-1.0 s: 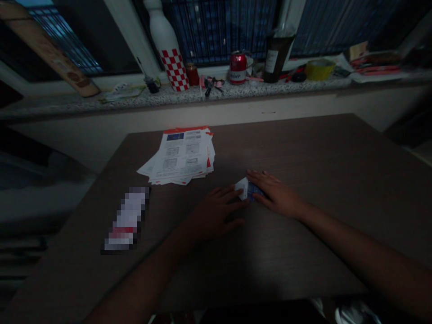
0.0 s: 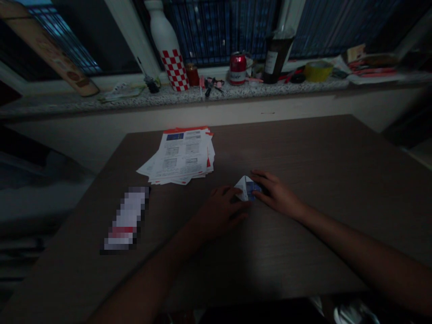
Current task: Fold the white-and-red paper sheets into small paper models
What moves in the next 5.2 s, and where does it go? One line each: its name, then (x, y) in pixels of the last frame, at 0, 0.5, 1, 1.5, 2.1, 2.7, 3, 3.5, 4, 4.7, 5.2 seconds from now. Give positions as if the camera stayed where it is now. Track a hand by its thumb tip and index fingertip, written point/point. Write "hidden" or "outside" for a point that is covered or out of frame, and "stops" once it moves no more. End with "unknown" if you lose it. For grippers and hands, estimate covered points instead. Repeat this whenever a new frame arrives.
folded paper boat: (246, 189) (245, 194) (247, 206) (247, 209) (246, 208) (248, 200) (244, 185) (245, 181) (244, 185) stops
left hand: (245, 216)/(251, 203) (237, 189)/(238, 185) (243, 193)/(239, 199) (246, 197)/(243, 200) (243, 193)/(240, 196) (239, 189)/(236, 192) (221, 178)/(220, 181) (215, 179)/(212, 182) (218, 184)/(216, 186) (236, 199)/(240, 183) (236, 193)/(241, 185)
right hand: (254, 192)/(248, 179) (252, 197)/(248, 184) (250, 196)/(250, 201) (250, 196)/(252, 205) (250, 198)/(249, 203) (257, 188)/(255, 193) (265, 177)/(263, 181) (270, 174)/(274, 181) (265, 179)/(266, 176) (262, 187)/(255, 183) (259, 193)/(251, 184)

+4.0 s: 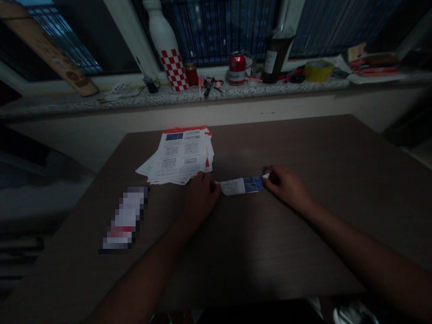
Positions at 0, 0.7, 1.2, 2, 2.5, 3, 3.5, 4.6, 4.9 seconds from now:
folded paper boat: (243, 185) (243, 187) (244, 188) (246, 193) (248, 195) (249, 203) (247, 196) (242, 188) (244, 185)
left hand: (217, 184)/(214, 186) (234, 199)/(239, 184) (234, 193)/(240, 185) (238, 196)/(240, 192) (240, 199)/(240, 193) (239, 198)/(240, 198) (233, 190)/(236, 190) (234, 188)/(236, 186) (241, 199)/(242, 185)
right hand: (264, 179)/(265, 176) (261, 187)/(254, 183) (258, 194)/(250, 184) (258, 198)/(250, 193) (258, 198)/(251, 193) (256, 199)/(252, 199) (258, 187)/(255, 189) (251, 194)/(240, 182) (251, 195)/(242, 179)

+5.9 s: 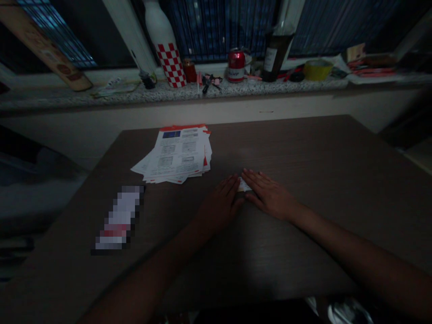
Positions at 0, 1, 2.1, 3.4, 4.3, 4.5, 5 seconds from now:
left hand: (243, 200)/(241, 181) (245, 195)/(241, 178) (235, 196)/(234, 178) (229, 189)/(234, 187) (238, 200)/(242, 193) (238, 198)/(241, 193) (234, 192)/(235, 191)
right hand: (247, 197)/(241, 175) (246, 196)/(240, 174) (250, 192)/(248, 169) (251, 197)/(243, 185) (249, 199)/(241, 190) (249, 198)/(241, 190) (250, 189)/(253, 170)

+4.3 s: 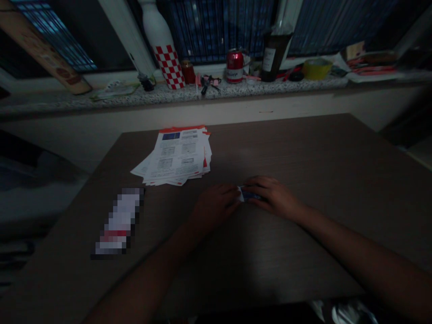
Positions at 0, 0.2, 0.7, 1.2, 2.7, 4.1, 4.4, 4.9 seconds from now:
folded paper boat: (243, 193) (243, 194) (243, 188) (248, 185) (250, 188) (249, 189) (251, 200) (249, 198)
left hand: (239, 202)/(242, 194) (239, 199)/(241, 194) (234, 193)/(235, 192) (237, 194)/(241, 189) (238, 198)/(242, 187) (237, 201)/(239, 178) (235, 207)/(240, 190) (234, 208)/(243, 204)
right hand: (250, 200)/(241, 191) (250, 199)/(241, 191) (250, 191)/(253, 171) (245, 201)/(243, 188) (249, 196)/(242, 186) (251, 202)/(252, 191) (254, 213)/(252, 193) (258, 211)/(253, 200)

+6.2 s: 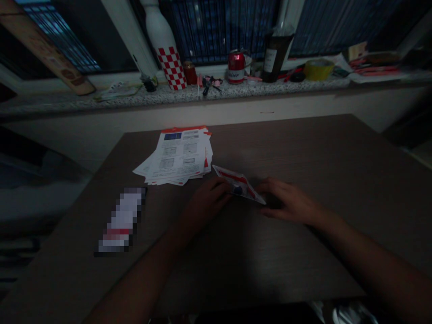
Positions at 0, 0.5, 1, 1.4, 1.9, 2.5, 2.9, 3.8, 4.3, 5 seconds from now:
folded paper boat: (238, 184) (246, 170) (277, 146) stops
white-and-red sheet with blue picture: (179, 154) (179, 154) (179, 154) (179, 154) (179, 154) (179, 153) (180, 153) (197, 164) (228, 177) (242, 170)
bunch of white-and-red printed sheets: hidden hidden hidden hidden hidden hidden hidden (217, 181) (238, 213) (239, 201)
left hand: (230, 194)/(234, 192) (228, 194)/(236, 183) (229, 197)/(234, 190) (230, 199)/(234, 192) (229, 198)/(234, 192) (195, 173)/(193, 168) (193, 172)/(192, 172) (211, 180)/(210, 183) (233, 202)/(230, 208) (213, 193)/(208, 180)
right hand: (261, 210)/(254, 193) (271, 177)/(272, 173) (289, 157)/(296, 155) (285, 161)/(291, 158) (258, 191)/(260, 192) (259, 190)/(260, 191) (259, 190)/(260, 191) (259, 188)/(257, 187) (255, 203)/(245, 196) (263, 184)/(262, 187)

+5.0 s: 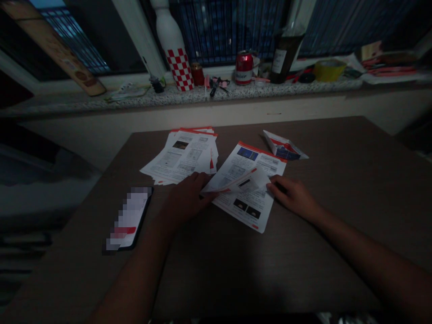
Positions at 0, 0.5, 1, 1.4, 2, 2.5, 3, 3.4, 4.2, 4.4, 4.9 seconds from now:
white-and-red sheet with blue picture: (248, 172) (249, 169) (246, 170) (246, 166) (240, 176) (244, 186) (247, 193) (253, 199) (264, 202) (264, 203) (269, 207)
bunch of white-and-red printed sheets: (244, 203) (244, 199) (239, 196) (229, 191) (228, 211) (217, 203) (212, 181) (211, 181) (209, 176) (206, 174) (197, 168)
left hand: (217, 195)/(213, 181) (209, 188)/(208, 179) (205, 186)/(206, 184) (195, 182)/(194, 183) (201, 179)/(205, 174) (199, 175)/(201, 176) (192, 174)/(194, 174) (187, 172)/(188, 174) (179, 165)/(178, 170) (172, 163)/(171, 168) (161, 163)/(162, 166)
right hand: (269, 186)/(268, 190) (272, 182)/(271, 184) (275, 179)/(274, 182) (275, 180)/(274, 182) (266, 201)/(252, 194) (272, 213)/(256, 200) (278, 219)/(262, 207) (285, 221)/(269, 210) (296, 227)/(280, 214) (298, 228)/(281, 215) (300, 230)/(283, 217)

